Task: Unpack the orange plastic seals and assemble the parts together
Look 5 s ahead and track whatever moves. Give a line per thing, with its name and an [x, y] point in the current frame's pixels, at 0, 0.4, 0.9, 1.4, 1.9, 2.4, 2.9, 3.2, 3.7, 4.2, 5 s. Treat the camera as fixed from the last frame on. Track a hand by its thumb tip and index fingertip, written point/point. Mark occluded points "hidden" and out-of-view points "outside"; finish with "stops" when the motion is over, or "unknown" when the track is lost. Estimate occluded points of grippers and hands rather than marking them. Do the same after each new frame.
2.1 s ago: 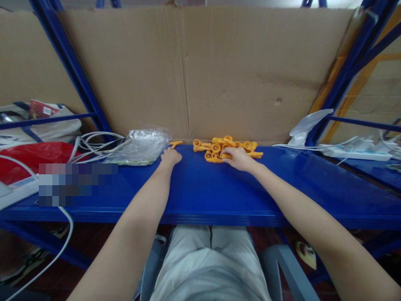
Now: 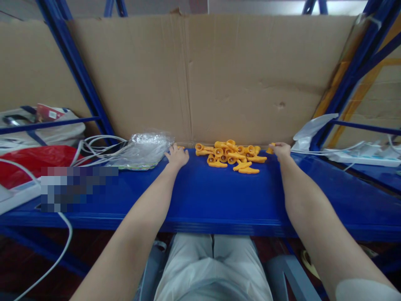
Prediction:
orange plastic sheath: [271, 150] [264, 148] [256, 146] stops
orange T-handle corkscrew: [258, 159] [258, 159] [258, 159] [258, 159] [257, 154] [256, 141] [257, 132] [255, 125] [214, 144] [208, 142] [214, 146]
orange plastic sheath: hidden hidden hidden hidden [259, 151] [259, 152] [256, 142] [249, 137] [227, 141] [228, 143] [229, 145]
left hand: [185, 150]/[182, 149] [192, 151]/[191, 149] [194, 152]/[194, 151] [195, 152]/[196, 151] [196, 152]/[196, 150] [198, 150]/[200, 148] [204, 146]/[208, 142] [221, 148]/[221, 140] [215, 145]/[217, 143] [213, 145]/[217, 142] [216, 149]/[217, 147]
right hand: [269, 147]/[273, 146] [264, 152]/[263, 149] [260, 154]/[254, 151] unknown

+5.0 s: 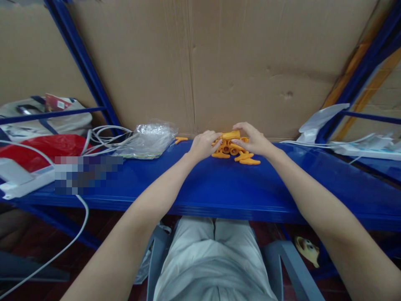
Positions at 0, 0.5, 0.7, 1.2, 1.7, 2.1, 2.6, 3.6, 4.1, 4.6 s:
orange T-handle corkscrew: [217, 136] [216, 140] [216, 140] [198, 133] [188, 136] [187, 136] [183, 137] stops
orange plastic sheath: [232, 135] [229, 140] [229, 140] [266, 127] [276, 143] [270, 141] [267, 138] stops
left hand: [219, 140]/[220, 138] [220, 144]/[223, 142] [220, 143]/[223, 141] [197, 134]/[200, 132] [188, 138]/[190, 136] [184, 137]/[186, 136] [187, 144]/[185, 140] [181, 147]/[186, 138] [181, 145]/[187, 138] [192, 132]/[196, 127]
right hand: [231, 141]/[229, 132] [231, 142]/[224, 140] [232, 140]/[224, 140] [262, 130]/[262, 124] [274, 143]/[276, 141] [270, 140]/[270, 140] [266, 141]/[267, 137] [268, 143]/[268, 140] [269, 135]/[266, 133] [256, 150]/[253, 149]

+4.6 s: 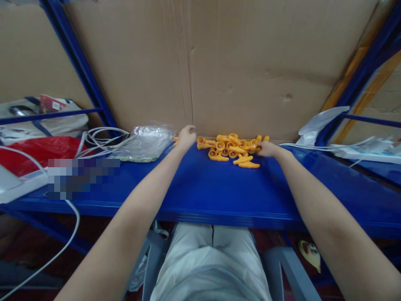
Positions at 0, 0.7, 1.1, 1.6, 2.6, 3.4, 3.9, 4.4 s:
orange T-handle corkscrew: [244, 150] [238, 137] [219, 134] [215, 140] [208, 141] [190, 138] stops
orange plastic sheath: [256, 150] [251, 142] [231, 141] [229, 143] [243, 135] [265, 147] [261, 143] [259, 143]
left hand: [191, 134]/[195, 129] [207, 139]/[212, 129] [222, 146]/[227, 138] [221, 145]/[218, 146] [214, 141]/[206, 146] [193, 139]/[192, 142] [193, 140]/[193, 141] [190, 140]/[192, 141]
right hand: [256, 153]/[252, 151] [250, 148]/[247, 146] [227, 146]/[231, 148] [227, 146]/[224, 145] [240, 136]/[238, 132] [266, 148]/[265, 147] [260, 152]/[256, 149] [254, 150]/[253, 147]

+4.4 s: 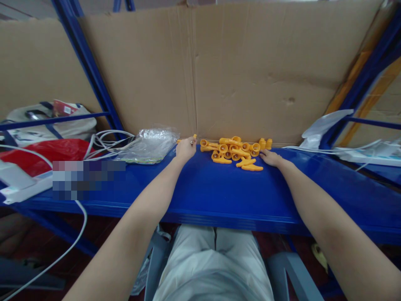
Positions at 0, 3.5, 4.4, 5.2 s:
orange T-handle corkscrew: [193, 139] hidden [186, 144] [186, 144]
orange T-handle corkscrew: [243, 153] [243, 153] [233, 118] [217, 144]
orange plastic sheath: [254, 150] [254, 150] [249, 125] [232, 145]
right hand: [257, 152]/[256, 149] [253, 140]/[254, 147] [246, 129]/[247, 122] [229, 148]/[226, 143]

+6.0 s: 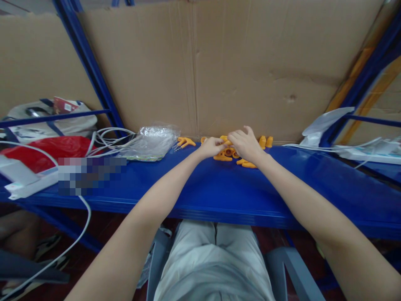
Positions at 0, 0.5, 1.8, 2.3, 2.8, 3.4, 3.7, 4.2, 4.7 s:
orange T-handle corkscrew: [221, 145] [217, 147] [196, 146] stops
orange plastic sheath: [231, 142] [230, 140] [271, 144] stops
orange T-handle corkscrew: hidden hidden [246, 145] [246, 145] [246, 145] [246, 145] [247, 146] [251, 138] [221, 126]
orange plastic sheath: hidden hidden [255, 149] [255, 149] [255, 149] [254, 148] [255, 149] [261, 142] [237, 131]
left hand: [227, 146]/[223, 150] [225, 141]/[230, 144] [196, 148]/[200, 146] [199, 149]/[200, 145] [198, 148]/[197, 145] [190, 148]/[189, 145] [187, 150]/[190, 148] [188, 151]/[191, 148] [216, 137]/[222, 127]
right hand: [233, 141]/[227, 141] [235, 138]/[227, 139] [269, 153]/[268, 153] [266, 152]/[267, 152] [267, 152]/[266, 151] [252, 146]/[257, 145] [252, 151]/[255, 148] [256, 145]/[257, 140] [240, 137]/[235, 125]

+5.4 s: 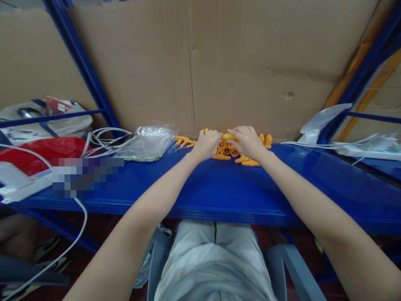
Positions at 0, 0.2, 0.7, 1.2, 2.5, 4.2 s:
orange T-handle corkscrew: [212, 134] [212, 135] [217, 140] [218, 140] [207, 142] [188, 138]
orange plastic sheath: [230, 136] [229, 138] [229, 138] [229, 140] [261, 123] [253, 142]
left hand: [217, 140]/[222, 137] [218, 142]/[223, 140] [221, 142]/[221, 145] [219, 145]/[221, 147] [216, 137]/[219, 140] [194, 145]/[192, 140]
right hand: [229, 139]/[225, 131] [229, 140]/[224, 138] [231, 139]/[226, 139] [229, 142]/[224, 140] [259, 124]/[257, 121] [252, 149]/[250, 147]

